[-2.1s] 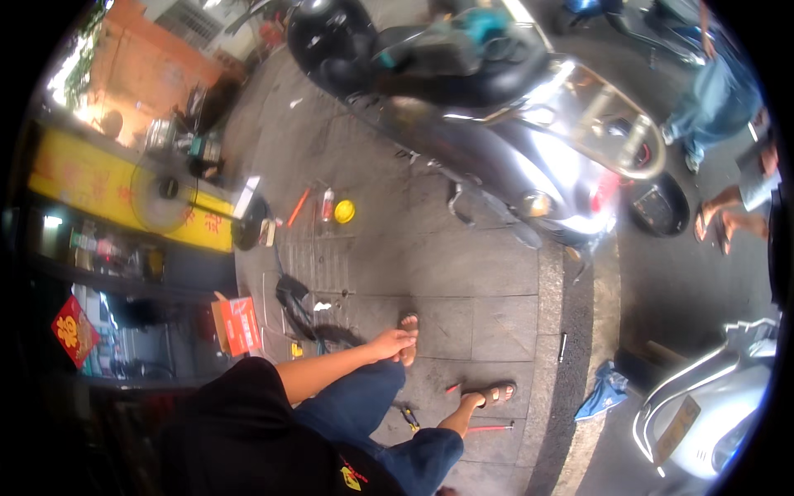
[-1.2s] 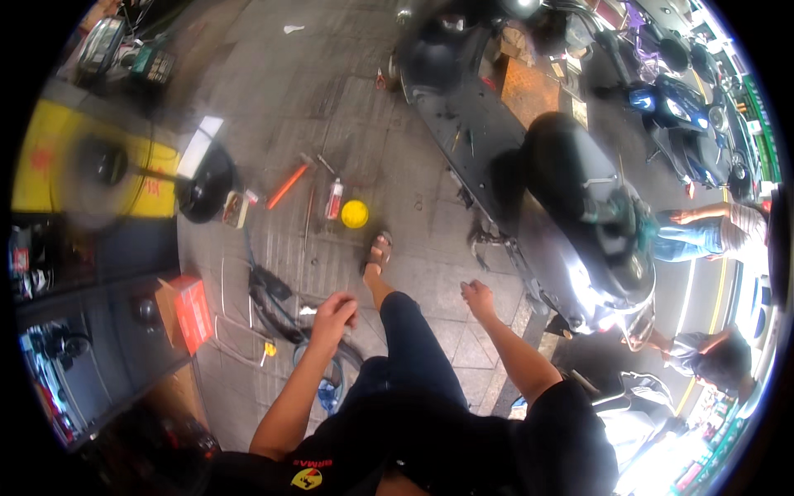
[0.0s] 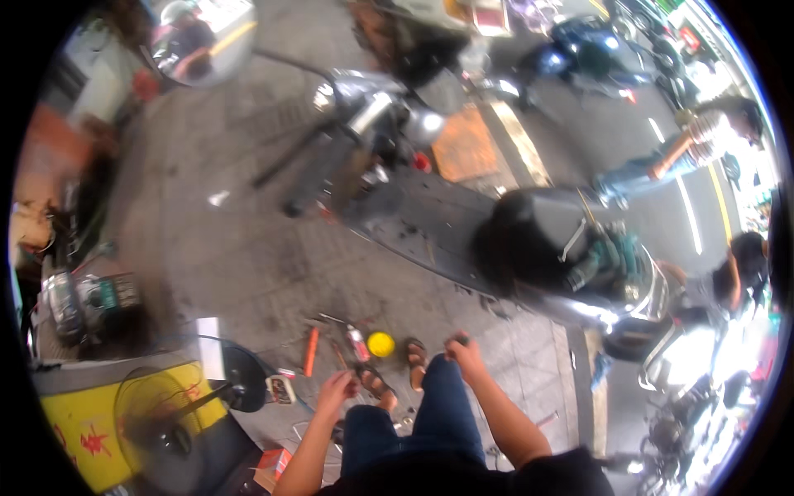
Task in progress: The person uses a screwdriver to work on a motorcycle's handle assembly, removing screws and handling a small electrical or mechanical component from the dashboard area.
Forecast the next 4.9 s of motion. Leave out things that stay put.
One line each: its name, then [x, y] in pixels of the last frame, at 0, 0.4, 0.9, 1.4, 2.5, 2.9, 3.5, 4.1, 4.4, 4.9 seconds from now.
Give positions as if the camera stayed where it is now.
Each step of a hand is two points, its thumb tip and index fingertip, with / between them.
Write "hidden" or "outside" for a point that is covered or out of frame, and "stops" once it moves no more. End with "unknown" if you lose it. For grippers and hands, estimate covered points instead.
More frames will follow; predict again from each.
green-handled screwdriver: [458, 340] [441, 270] [433, 176] [440, 175] [460, 106] [427, 105] [406, 109] [402, 107] [395, 87] [403, 93]
black handlebar switch housing: hidden [374, 171] [393, 164] [392, 177] [360, 154] [358, 161] [354, 151] [341, 161] [343, 168] [349, 174]
left hand: [347, 374]/[352, 373] [318, 234]/[327, 229] [402, 165]/[392, 154] [400, 179]/[386, 143] [355, 138]/[361, 128] [387, 153]/[351, 130] [304, 108]/[361, 109] [303, 109]/[343, 116] [310, 115]/[351, 122] [315, 120]/[355, 125]
right hand: [449, 342]/[449, 340] [444, 278]/[447, 273] [408, 173]/[425, 157] [417, 163]/[410, 166] [459, 97]/[449, 101] [418, 100]/[415, 102] [387, 113]/[389, 107] [395, 112]/[387, 106] [386, 86]/[379, 94] [390, 94]/[379, 101]

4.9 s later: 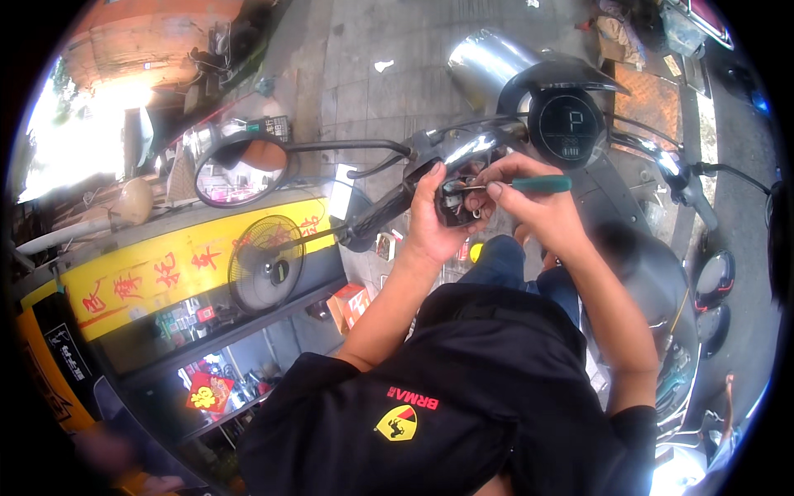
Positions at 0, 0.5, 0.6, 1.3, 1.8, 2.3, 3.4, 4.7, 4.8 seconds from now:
green-handled screwdriver: [512, 185] [512, 188] [512, 187] [502, 205] [518, 177] [527, 214] [495, 179] [489, 185] [488, 186]
black handlebar switch housing: [460, 201] [456, 204] [456, 204] [455, 202] [459, 191] [462, 181] [460, 195] [460, 204] [460, 204]
left hand: [432, 160]/[472, 171] [431, 161]/[471, 170] [432, 160]/[472, 170] [437, 160]/[469, 170] [435, 150]/[478, 168] [430, 138]/[475, 162] [433, 151]/[473, 165] [440, 167]/[471, 174] [439, 167]/[471, 173]
right hand: [493, 187]/[486, 183] [499, 193]/[488, 190] [500, 196]/[488, 189] [488, 204]/[479, 192] [495, 183]/[489, 174] [527, 224]/[508, 182] [500, 182]/[510, 178] [501, 194]/[508, 182] [501, 195]/[507, 182]

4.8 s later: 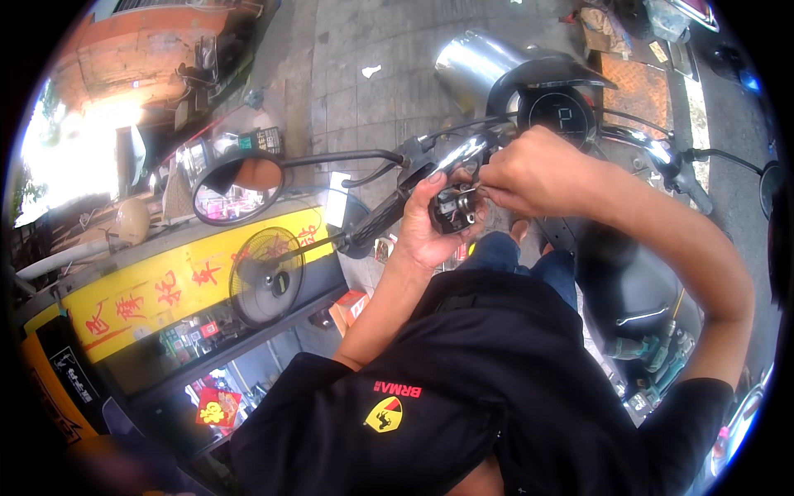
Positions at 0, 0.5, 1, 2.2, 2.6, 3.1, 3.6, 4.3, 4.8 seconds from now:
green-handled screwdriver: [481, 188] [483, 188] [477, 181] [481, 196] [482, 194] [486, 191] [538, 178] [570, 219] [553, 202]
black handlebar switch housing: [454, 208] [452, 205] [452, 198] [453, 199] [457, 205] [454, 209] [456, 194] [536, 186] [517, 200]
left hand: [431, 173]/[463, 177] [426, 165]/[461, 173] [426, 157]/[462, 168] [426, 158]/[463, 166] [427, 168]/[465, 173] [423, 169]/[466, 176] [411, 161]/[468, 167] [519, 171]/[556, 176] [496, 177]/[526, 183]
right hand: [494, 197]/[500, 183] [493, 199]/[506, 190] [486, 191]/[482, 174] [494, 208]/[490, 194] [494, 202]/[501, 194] [506, 199]/[496, 188] [549, 219]/[514, 154] [548, 212]/[568, 189] [533, 196]/[558, 174]

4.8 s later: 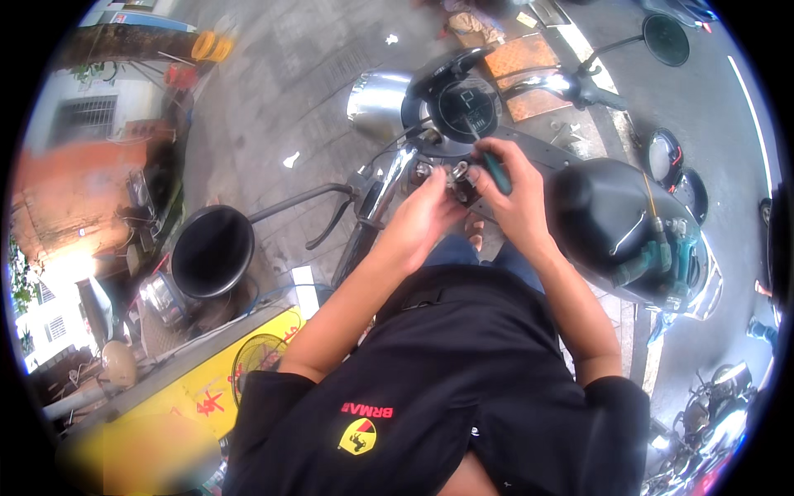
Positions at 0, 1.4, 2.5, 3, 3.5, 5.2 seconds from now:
green-handled screwdriver: [491, 166] [489, 147] [479, 157] [477, 161] [476, 153] [482, 136]
black handlebar switch housing: [462, 182] [448, 122] [451, 127] [451, 128] [454, 128] [458, 127]
left hand: [434, 169]/[463, 167] [459, 91]/[469, 111] [460, 150]/[463, 120] stops
right hand: [473, 170]/[483, 142] [496, 163]/[493, 148] [485, 171]/[481, 150] [483, 173]/[478, 153] [486, 165]/[475, 150] [504, 152]/[494, 143]

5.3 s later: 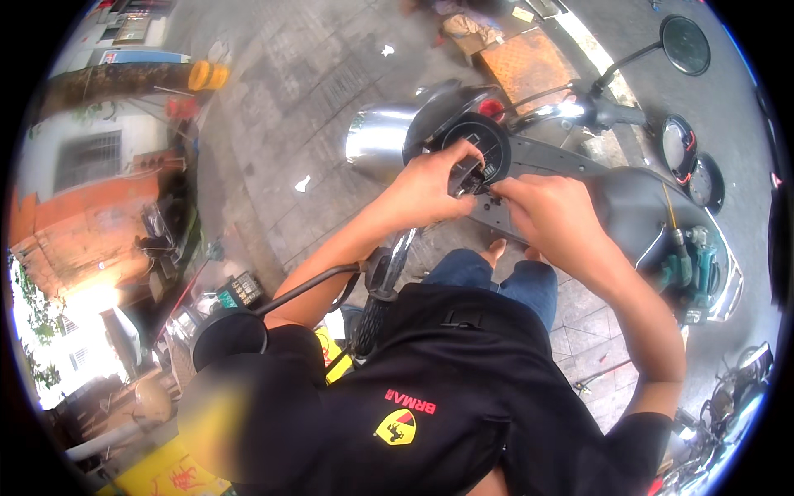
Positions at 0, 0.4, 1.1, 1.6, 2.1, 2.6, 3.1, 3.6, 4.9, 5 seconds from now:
green-handled screwdriver: [493, 188] [495, 191] [494, 200] [489, 205] [489, 200] [489, 197] [487, 189] [501, 202] [494, 203] [493, 204]
right hand: [517, 206]/[507, 197] [518, 203]/[508, 195] [522, 218]/[505, 204] [497, 220]/[489, 205] [501, 215]/[493, 199] [504, 211]/[491, 192] [512, 208]/[508, 200] [513, 211]/[505, 198] [502, 213]/[493, 202] [501, 214]/[492, 203]

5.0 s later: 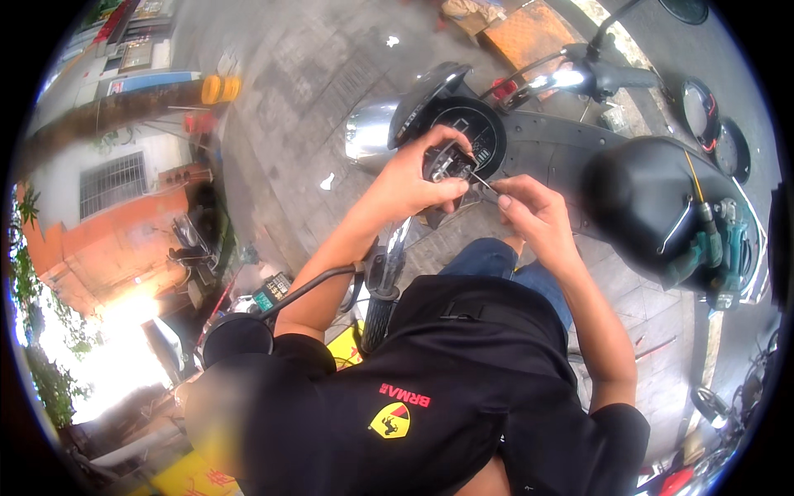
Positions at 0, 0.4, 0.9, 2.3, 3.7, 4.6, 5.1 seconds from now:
green-handled screwdriver: [494, 191] [489, 194] [489, 191] [522, 192] [557, 175] [537, 162] [531, 160]
black handlebar switch housing: [448, 165] [445, 163] [443, 162] [461, 172] [455, 167] [435, 178] [433, 177]
left hand: [467, 188]/[466, 156] [461, 187]/[462, 149] [464, 182]/[463, 147] [465, 195]/[479, 154] [471, 198]/[475, 155] [436, 134]/[461, 154] [432, 132]/[459, 155]
right hand: [503, 201]/[493, 189] [499, 203]/[487, 190] [498, 197]/[487, 185] [529, 197]/[518, 181] [523, 174]/[523, 168] [535, 153]/[524, 150] [536, 146]/[523, 148]

